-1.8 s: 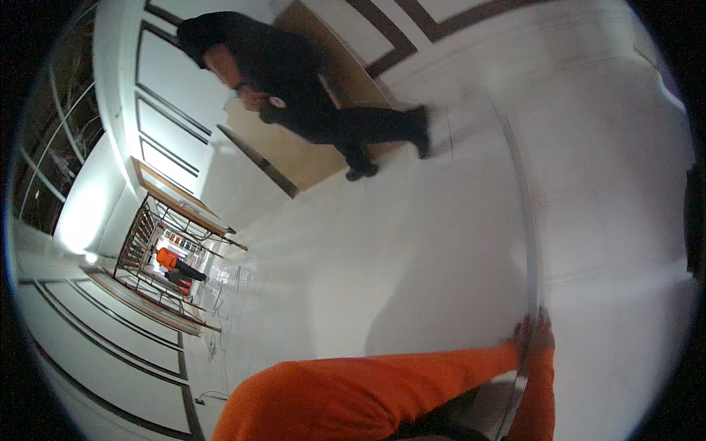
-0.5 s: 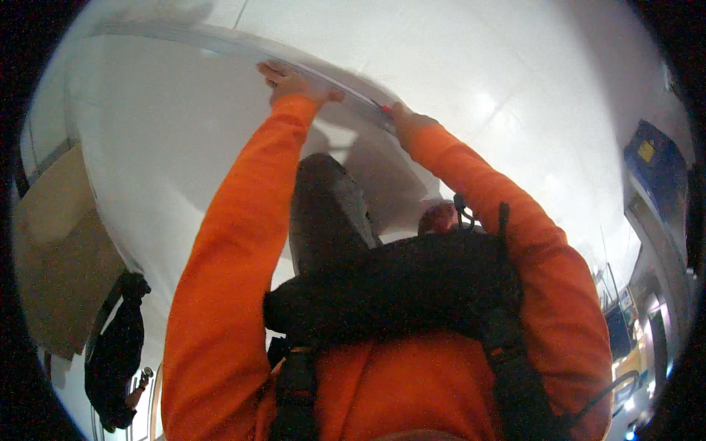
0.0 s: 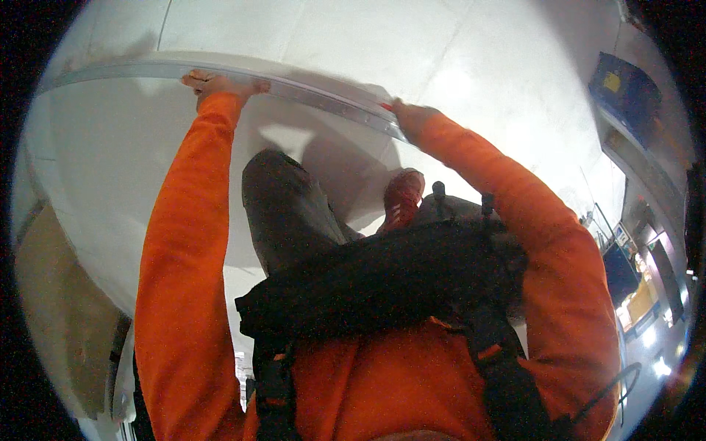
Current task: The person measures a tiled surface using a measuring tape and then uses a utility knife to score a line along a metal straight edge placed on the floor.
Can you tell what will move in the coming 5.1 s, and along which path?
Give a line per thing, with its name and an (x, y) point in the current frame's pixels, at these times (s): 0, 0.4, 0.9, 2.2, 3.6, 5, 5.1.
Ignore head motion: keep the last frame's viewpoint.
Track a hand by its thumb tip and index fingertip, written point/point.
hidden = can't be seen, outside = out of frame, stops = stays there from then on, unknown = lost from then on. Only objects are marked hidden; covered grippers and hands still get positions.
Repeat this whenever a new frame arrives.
red utility knife: (386, 107) (280, 76) (321, 89) (370, 104) (386, 116) hidden hidden
left hand: (265, 84)/(195, 68) (262, 89)/(199, 68) (244, 84)/(185, 57) (253, 77)/(201, 59) (239, 87)/(180, 65) (270, 74)/(206, 64) (272, 63)/(208, 53)
right hand: (403, 120)/(398, 105) (288, 86)/(299, 79) (338, 102)/(335, 92) (385, 113)/(383, 105) (402, 130)/(401, 118) (219, 51)/(226, 39) (232, 35)/(238, 22)

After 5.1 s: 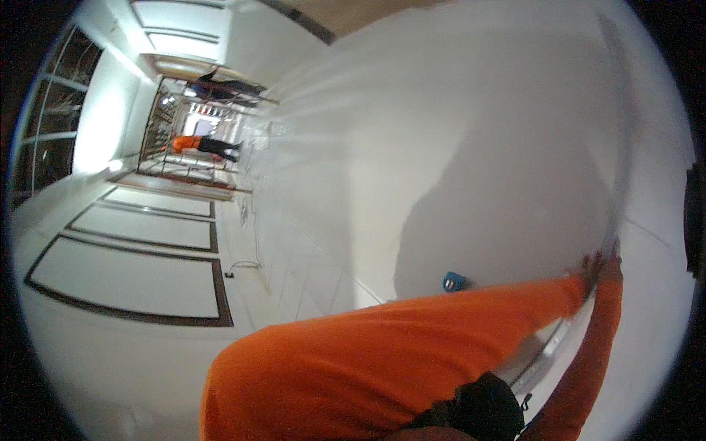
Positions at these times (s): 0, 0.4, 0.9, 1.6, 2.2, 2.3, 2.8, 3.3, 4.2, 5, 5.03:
red utility knife: hidden (600, 233) (589, 263) (501, 388) (530, 346) (540, 339) (544, 335) (629, 227) hidden (603, 195) (602, 204)
left hand: (585, 292)/(603, 235) (562, 297)/(591, 251) (575, 279)/(594, 223) (569, 276)/(595, 209) (566, 289)/(596, 221) (562, 292)/(594, 224) (597, 190)/(601, 124) (595, 203)/(604, 138) (584, 210)/(587, 147) (594, 199)/(599, 135) (593, 200)/(600, 136)
right hand: (612, 264)/(615, 262) (597, 238)/(601, 242) (584, 274)/(587, 274) (491, 402)/(498, 397) (516, 349)/(545, 344) (525, 339)/(552, 337) (536, 334)/(547, 333) (624, 236)/(627, 231) (592, 104)/(594, 103) (599, 199)/(604, 210) (598, 209)/(603, 220)

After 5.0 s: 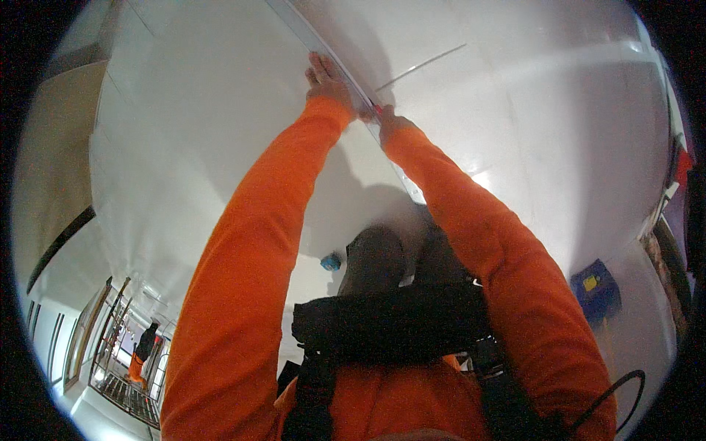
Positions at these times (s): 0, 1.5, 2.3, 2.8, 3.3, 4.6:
red utility knife: (377, 109) (441, 225) (462, 165) outside hidden (473, 285)
left hand: (366, 113)/(322, 54) (355, 104)/(317, 46) (364, 106)/(333, 45) (379, 114)/(354, 56) (389, 109)/(352, 46) (332, 106)/(303, 48)
right hand: (377, 123)/(391, 114) (443, 238)/(447, 227) (459, 174)/(458, 167) (307, 8)/outside (312, 0)/outside (473, 292)/(475, 289)

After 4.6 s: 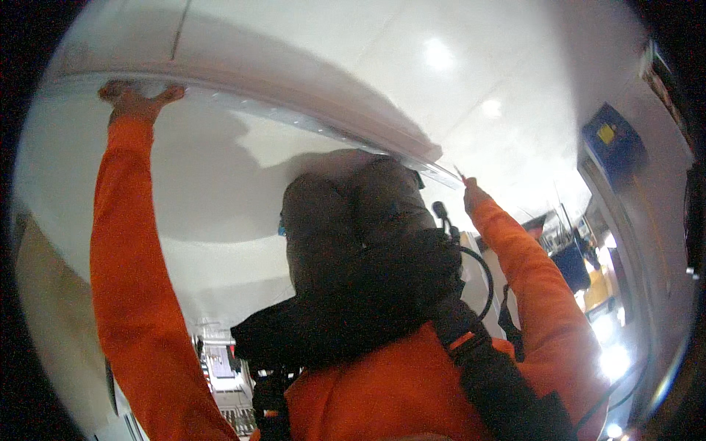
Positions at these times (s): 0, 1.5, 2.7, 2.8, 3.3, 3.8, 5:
red utility knife: (463, 179) (252, 62) (115, 38) (107, 38) outside (142, 58) (435, 132)
left hand: (185, 87)/(125, 71) (217, 77)/(143, 56) (243, 66)/(172, 47) (235, 68)/(166, 48) (219, 77)/(136, 62) (190, 73)/(142, 55) (207, 75)/(133, 60)
right hand: (465, 188)/(468, 182) (263, 71)/(271, 58) (97, 50)/(101, 35) (111, 47)/(118, 32) (217, 8)/outside (155, 79)/(153, 55) (439, 147)/(440, 138)

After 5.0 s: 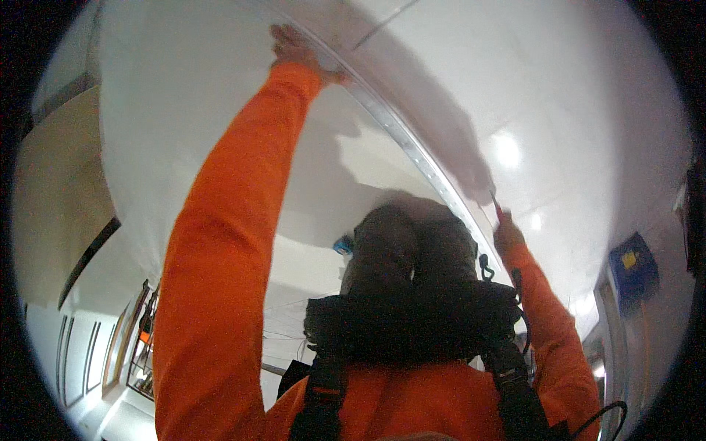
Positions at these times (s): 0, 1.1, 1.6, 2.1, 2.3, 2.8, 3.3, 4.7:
red utility knife: (499, 209) (445, 171) (501, 272) (434, 138) (347, 54) (348, 49) (485, 235) (351, 57)
left hand: (347, 77)/(289, 22) (344, 78)/(285, 26) (321, 71)/(276, 24) (338, 78)/(290, 25) (339, 75)/(282, 25) (324, 67)/(288, 32) (344, 78)/(286, 20) (348, 82)/(288, 23)
right hand: (499, 224)/(501, 216) (446, 179)/(453, 179) (494, 272)/(496, 265) (441, 152)/(440, 140) (354, 73)/(361, 64) (335, 62)/(350, 59) (481, 233)/(485, 235) (363, 74)/(372, 63)

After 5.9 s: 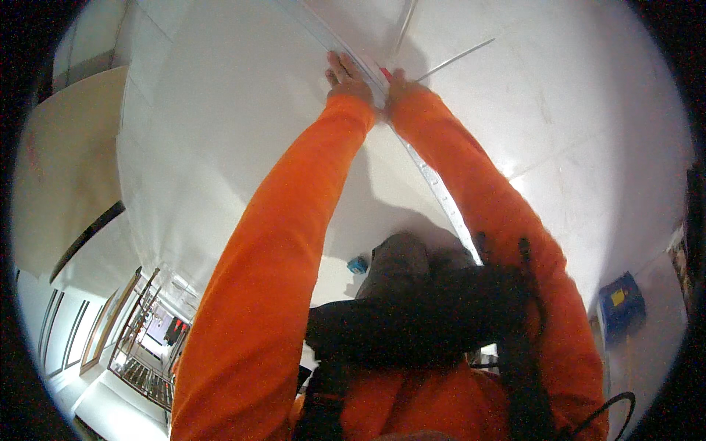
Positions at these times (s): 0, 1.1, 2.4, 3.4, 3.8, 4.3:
red utility knife: (387, 75) (405, 104) (409, 120) (409, 121) (477, 251) (455, 211)
left hand: (388, 115)/(348, 56) (390, 120)/(341, 57) (391, 116)/(344, 49) (373, 109)/(343, 49) (376, 112)/(345, 51) (358, 110)/(333, 55)
right hand: (395, 99)/(402, 85) (417, 130)/(422, 113) (423, 141)/(427, 141) (418, 121)/(413, 137) (481, 257)/(479, 258) (458, 226)/(460, 217)

